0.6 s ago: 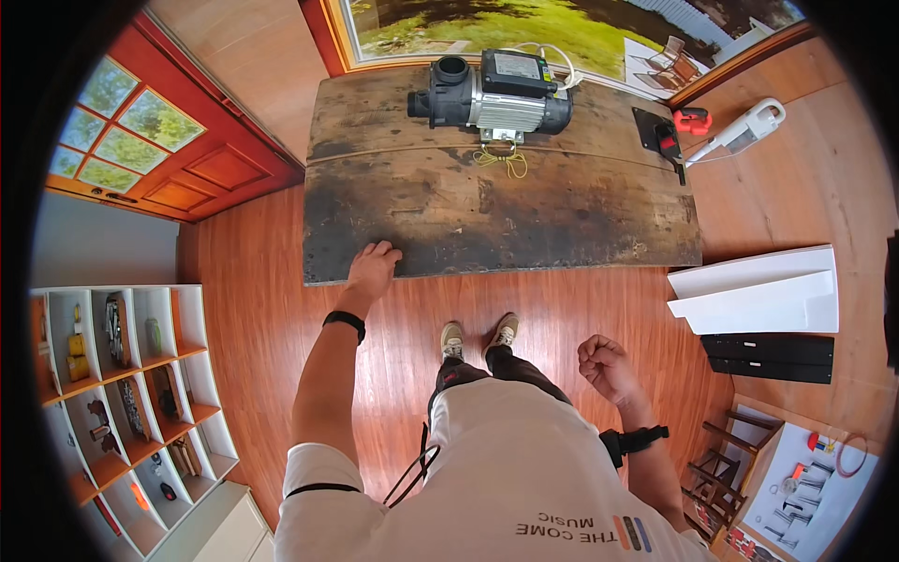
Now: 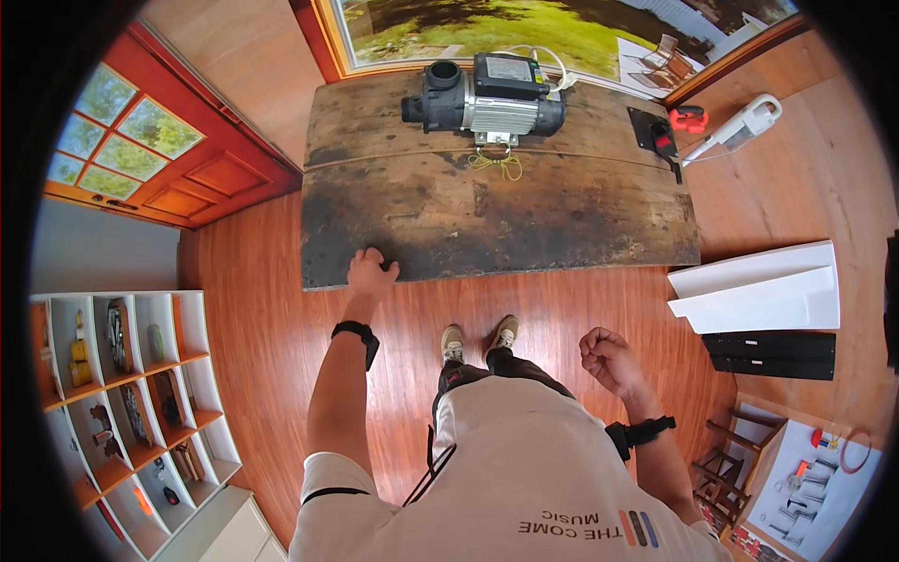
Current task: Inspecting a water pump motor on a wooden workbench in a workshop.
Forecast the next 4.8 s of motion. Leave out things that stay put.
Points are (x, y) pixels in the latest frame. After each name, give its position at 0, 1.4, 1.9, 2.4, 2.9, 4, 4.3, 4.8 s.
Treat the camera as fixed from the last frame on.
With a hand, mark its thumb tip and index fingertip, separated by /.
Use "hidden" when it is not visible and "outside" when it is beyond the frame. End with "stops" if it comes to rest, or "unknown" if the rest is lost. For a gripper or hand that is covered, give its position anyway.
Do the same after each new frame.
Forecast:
left hand: (391, 268)/(380, 259) (384, 266)/(375, 262) (374, 269)/(372, 263) (384, 291)/(382, 264) (425, 316)/(427, 307) (582, 475)/(587, 471) (597, 535)/(603, 531) (612, 557)/(614, 559)
right hand: (593, 351)/(594, 346) (597, 347)/(600, 343) (579, 348)/(583, 345) (575, 348)/(575, 345) (538, 365)/(537, 363) (580, 469)/(576, 455) (594, 524)/(595, 516) (610, 551)/(615, 544)

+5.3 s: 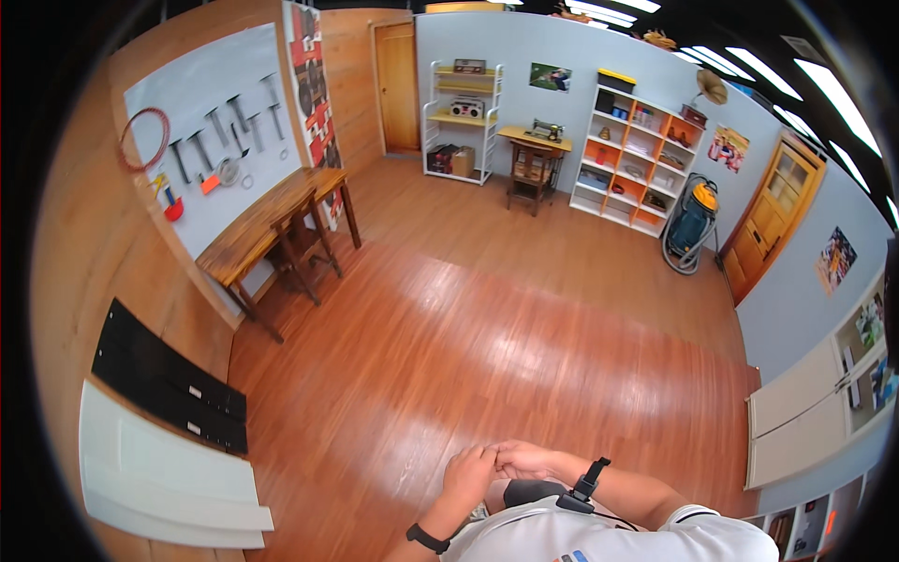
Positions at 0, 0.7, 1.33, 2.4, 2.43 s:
left hand: (493, 463)/(491, 455) (433, 343)/(428, 339) (428, 251)/(427, 251) (434, 165)/(433, 163) (434, 165)/(433, 163)
right hand: (492, 460)/(475, 458) (428, 343)/(416, 347) (427, 261)/(420, 262) (434, 172)/(430, 173) (434, 172)/(430, 173)

